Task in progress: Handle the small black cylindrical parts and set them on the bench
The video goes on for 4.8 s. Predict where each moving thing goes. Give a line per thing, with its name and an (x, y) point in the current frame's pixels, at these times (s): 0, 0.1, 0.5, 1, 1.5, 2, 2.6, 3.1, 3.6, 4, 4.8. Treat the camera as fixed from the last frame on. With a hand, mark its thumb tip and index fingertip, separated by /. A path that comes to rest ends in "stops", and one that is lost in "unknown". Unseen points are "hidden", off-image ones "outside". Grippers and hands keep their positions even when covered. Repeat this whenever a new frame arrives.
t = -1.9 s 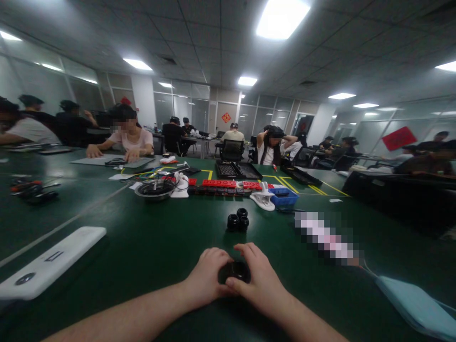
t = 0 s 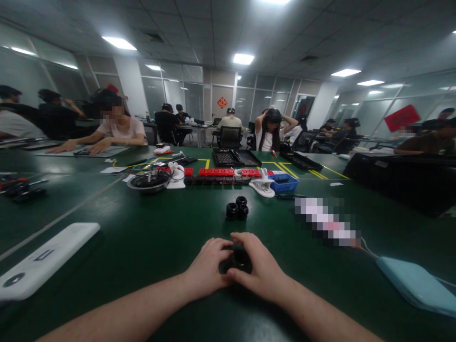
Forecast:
right hand: (232, 273)/(229, 238) (231, 273)/(228, 242) (238, 269)/(230, 237) (240, 274)/(231, 236) (244, 276)/(228, 241) (239, 269)/(231, 240) (245, 273)/(230, 240) (242, 267)/(235, 231) (240, 272)/(234, 233) (240, 270)/(234, 230) (241, 278)/(231, 236)

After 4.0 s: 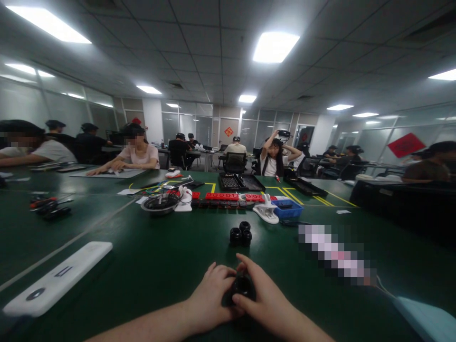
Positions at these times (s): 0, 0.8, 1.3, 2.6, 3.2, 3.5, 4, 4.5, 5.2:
right hand: (242, 299)/(237, 256) (243, 309)/(234, 261) (244, 304)/(235, 258) (243, 300)/(235, 265) (244, 299)/(234, 274) (241, 303)/(234, 264) (243, 302)/(237, 260) (242, 300)/(239, 257) (239, 305)/(235, 261)

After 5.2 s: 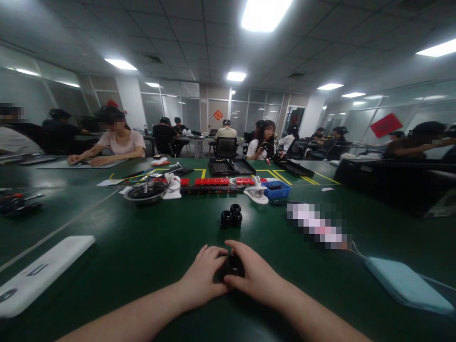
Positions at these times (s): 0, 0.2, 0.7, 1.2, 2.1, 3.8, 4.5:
white power bank: (43, 273) (43, 273) (43, 273) (43, 273) (43, 273) (40, 274) (79, 251)
left hand: (231, 287)/(237, 264) (231, 287)/(236, 264) (229, 282)/(233, 263) (229, 281)/(235, 264) (230, 280)/(234, 264) (46, 291)/(8, 289) (11, 275)/(61, 231)
right hand: (230, 281)/(225, 242) (231, 280)/(226, 241) (232, 280)/(225, 240) (232, 280)/(227, 235) (232, 271)/(228, 241) (233, 254)/(232, 231) (235, 252)/(233, 229)

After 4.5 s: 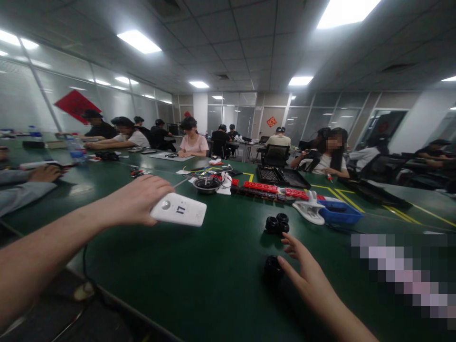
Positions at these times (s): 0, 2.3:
white power bank: (180, 210) (200, 217)
smartphone with lit screen: (405, 279) (430, 260)
left hand: (155, 211)/(174, 195) (239, 248)/(240, 217)
right hand: (281, 254)/(282, 234) (407, 279)/outside

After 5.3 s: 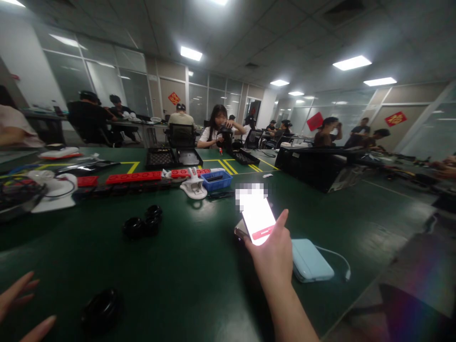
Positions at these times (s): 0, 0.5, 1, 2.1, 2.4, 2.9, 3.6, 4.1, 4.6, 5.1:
black cylindrical part: (103, 311) (103, 311) (103, 311) (102, 298) (101, 295) (91, 303) (100, 303) (103, 304) stops
smartphone with lit screen: (257, 215) (249, 218) (232, 235) stops
right hand: (249, 232)/(288, 210) (246, 240)/(274, 210) (217, 229)/(241, 199) (93, 293)/(114, 251) (84, 311)/(92, 263) (84, 317)/(80, 274) (89, 327)/(99, 265) (87, 333)/(105, 262) (91, 327)/(105, 262) (82, 332)/(109, 262)

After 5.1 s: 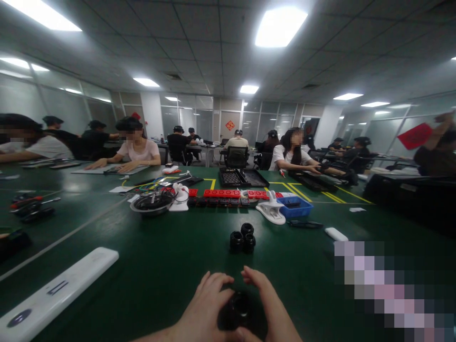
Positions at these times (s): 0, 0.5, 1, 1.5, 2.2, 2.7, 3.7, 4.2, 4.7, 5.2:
left hand: (238, 340)/(241, 300) (237, 338)/(242, 298) (235, 339)/(242, 303) (235, 341)/(241, 303) (237, 336)/(238, 309) (239, 337)/(233, 316) stops
right hand: (239, 331)/(240, 270) (242, 329)/(240, 267) (244, 322)/(242, 266) (241, 327)/(240, 266) (244, 323)/(240, 268) (244, 324)/(237, 271) (244, 328)/(239, 277) (243, 327)/(238, 275) (243, 330)/(239, 276) (241, 333)/(238, 277)

